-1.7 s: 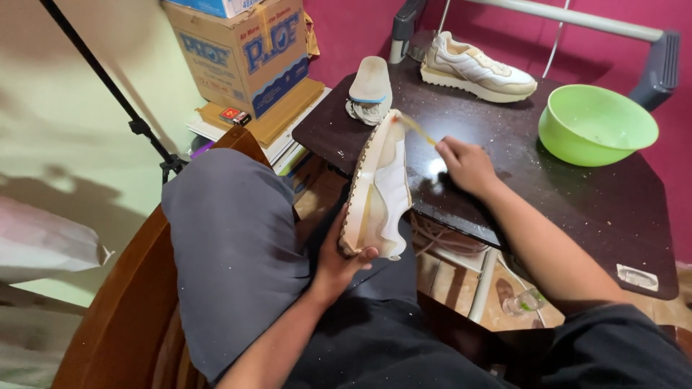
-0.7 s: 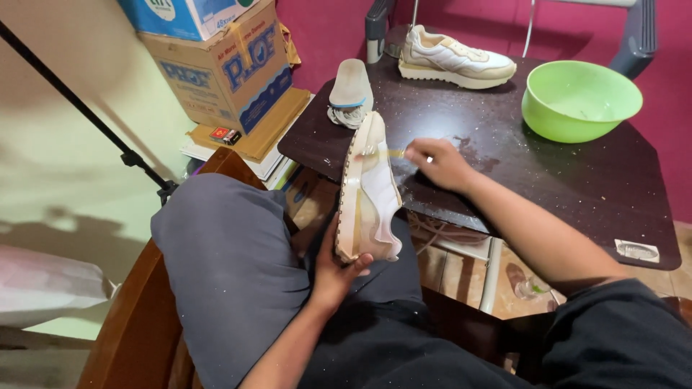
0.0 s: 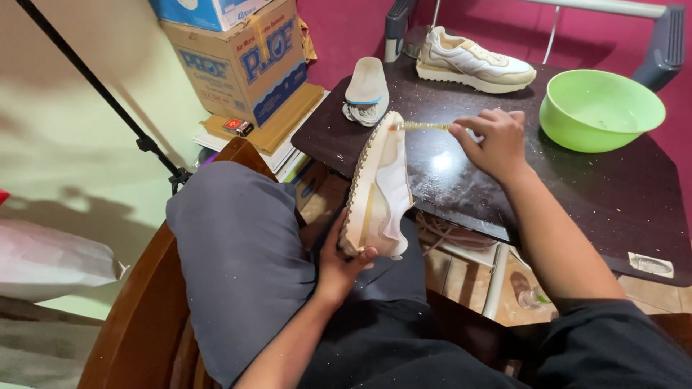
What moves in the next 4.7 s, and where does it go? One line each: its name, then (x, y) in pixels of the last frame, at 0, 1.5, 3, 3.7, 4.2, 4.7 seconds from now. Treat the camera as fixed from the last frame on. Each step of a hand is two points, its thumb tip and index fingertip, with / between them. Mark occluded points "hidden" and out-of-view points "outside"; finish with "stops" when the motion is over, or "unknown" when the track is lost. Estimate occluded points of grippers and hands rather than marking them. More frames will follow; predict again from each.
white and beige sneaker: (378, 189) (378, 191) (374, 193) (375, 189) (365, 186) (361, 184)
yellow toothbrush: (428, 126) (415, 132) (417, 137) (408, 160) (406, 158) (408, 139)
left hand: (377, 249)/(343, 210) (378, 252)/(349, 212) (378, 252)/(347, 212) (371, 243)/(341, 210) (350, 236)/(333, 216) (345, 236)/(339, 222)
right hand: (448, 133)/(450, 132) (418, 124)/(434, 111) (426, 135)/(439, 134) (420, 159)/(429, 160) (423, 158)/(439, 170) (422, 154)/(431, 167)

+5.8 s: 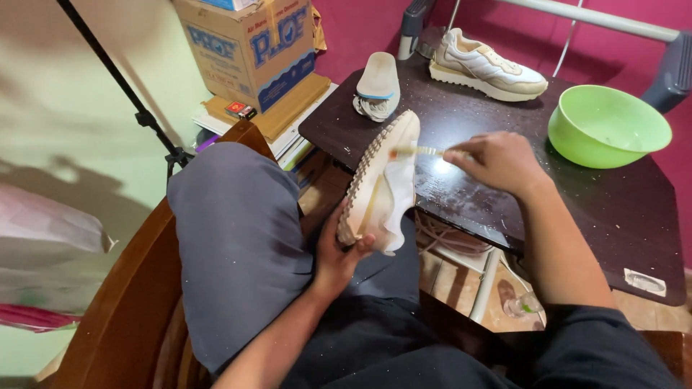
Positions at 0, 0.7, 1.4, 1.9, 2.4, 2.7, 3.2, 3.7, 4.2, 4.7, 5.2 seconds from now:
white and beige sneaker: (382, 186) (389, 149) (389, 150) (396, 155) (410, 159) stops
yellow toothbrush: (425, 151) (433, 149) (426, 145) (432, 173) (433, 158) (439, 153) (442, 146) (429, 175) (432, 168) (451, 132) (451, 133)
left hand: (373, 236)/(344, 199) (396, 186)/(365, 148) (382, 196)/(362, 161) (391, 189)/(364, 159) (397, 202)/(367, 160) (390, 201)/(369, 164) (389, 204)/(370, 167) stops
right hand: (446, 162)/(448, 159) (455, 151)/(447, 146) (442, 150)/(437, 143) (445, 165)/(442, 158) (450, 151)/(452, 148) (453, 151)/(454, 147) (456, 151)/(454, 145) (444, 162)/(442, 156) (454, 155)/(453, 148) (474, 131)/(482, 151) (475, 131)/(479, 138)

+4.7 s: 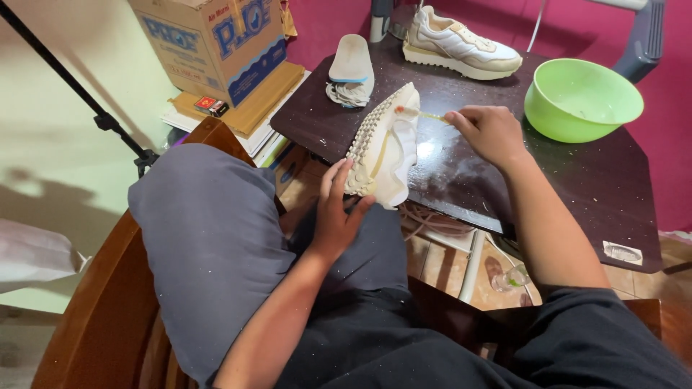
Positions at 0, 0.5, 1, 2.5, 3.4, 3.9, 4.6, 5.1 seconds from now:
yellow toothbrush: (427, 115) (427, 115) (577, 59) (619, 84) (614, 91) (621, 60) (402, 166) (406, 178)
right hand: (449, 112)/(459, 132) (450, 113)/(455, 119) (608, 79)/(605, 71) (651, 91)/(636, 89) (640, 95)/(640, 91) (651, 84)/(650, 61) (414, 148)/(416, 145) (416, 158)/(422, 150)

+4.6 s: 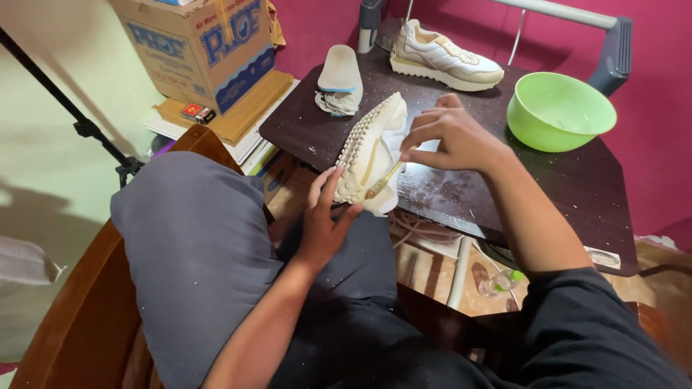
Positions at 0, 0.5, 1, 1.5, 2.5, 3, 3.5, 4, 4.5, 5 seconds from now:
yellow toothbrush: (391, 173) (396, 184) (398, 177) (384, 184) (387, 155) (393, 148) (391, 144) (389, 157) (389, 167) (379, 181)
left hand: (359, 204)/(339, 167) (361, 207)/(342, 169) (358, 205)/(340, 168) (358, 204)/(340, 168) (357, 204)/(344, 170) (357, 203)/(338, 166) (360, 203)/(338, 165) (358, 203)/(337, 165) (358, 204)/(336, 167) (389, 211)/(334, 156)
right hand: (403, 155)/(404, 152) (405, 164)/(410, 157) (409, 161)/(415, 153) (393, 165)/(400, 155) (399, 140)/(400, 137) (401, 147)/(403, 144) (398, 145)/(401, 141) (398, 150)/(404, 145) (396, 153)/(401, 150) (389, 163)/(394, 157)

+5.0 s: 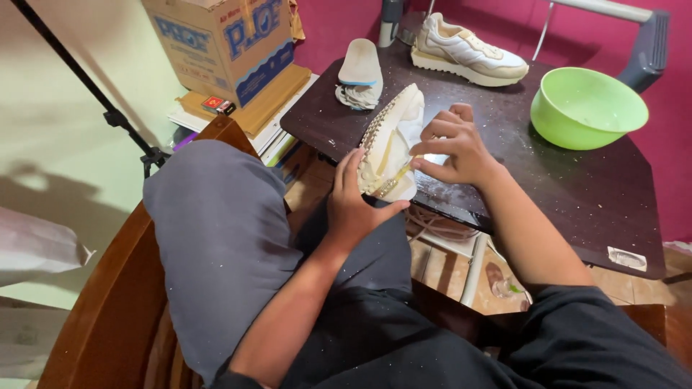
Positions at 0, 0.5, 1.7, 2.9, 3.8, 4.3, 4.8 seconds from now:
yellow toothbrush: (401, 173) (399, 167) (408, 147) (410, 162) (402, 175) (396, 183) (396, 172)
left hand: (410, 203)/(358, 147) (390, 210)/(347, 164) (398, 216)/(345, 170) (397, 223)/(354, 180) stops
right hand: (413, 155)/(417, 150) (412, 153)/(417, 146) (418, 137)/(424, 131) (422, 150)/(428, 149) (413, 164)/(416, 158) (405, 174)/(408, 166) (408, 165)/(411, 155)

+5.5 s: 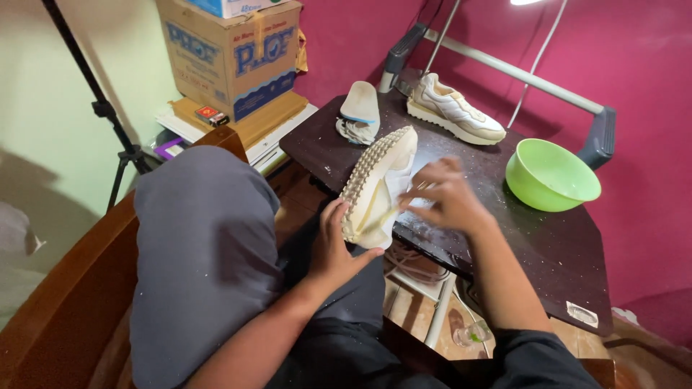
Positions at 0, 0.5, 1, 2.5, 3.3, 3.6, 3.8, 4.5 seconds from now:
white and beige sneaker: (377, 188) (375, 185) (375, 186) (364, 180) (360, 181) (358, 190) (354, 198) (360, 194)
yellow toothbrush: (390, 213) (387, 221) (388, 210) (405, 168) (400, 178) (400, 180) (387, 209) (398, 188)
left hand: (382, 251)/(346, 205) (381, 249)/(345, 205) (381, 248)/(341, 201) (363, 243)/(351, 201) (356, 242)/(349, 213) (345, 252)/(350, 227) (341, 256)/(350, 235) (345, 259)/(349, 233)
right hand: (398, 209)/(401, 202) (400, 207)/(401, 204) (407, 201)/(407, 196) (417, 176)/(420, 174) (416, 188)/(410, 185) (416, 188)/(410, 185) (412, 200)/(400, 197) (421, 199)/(412, 196)

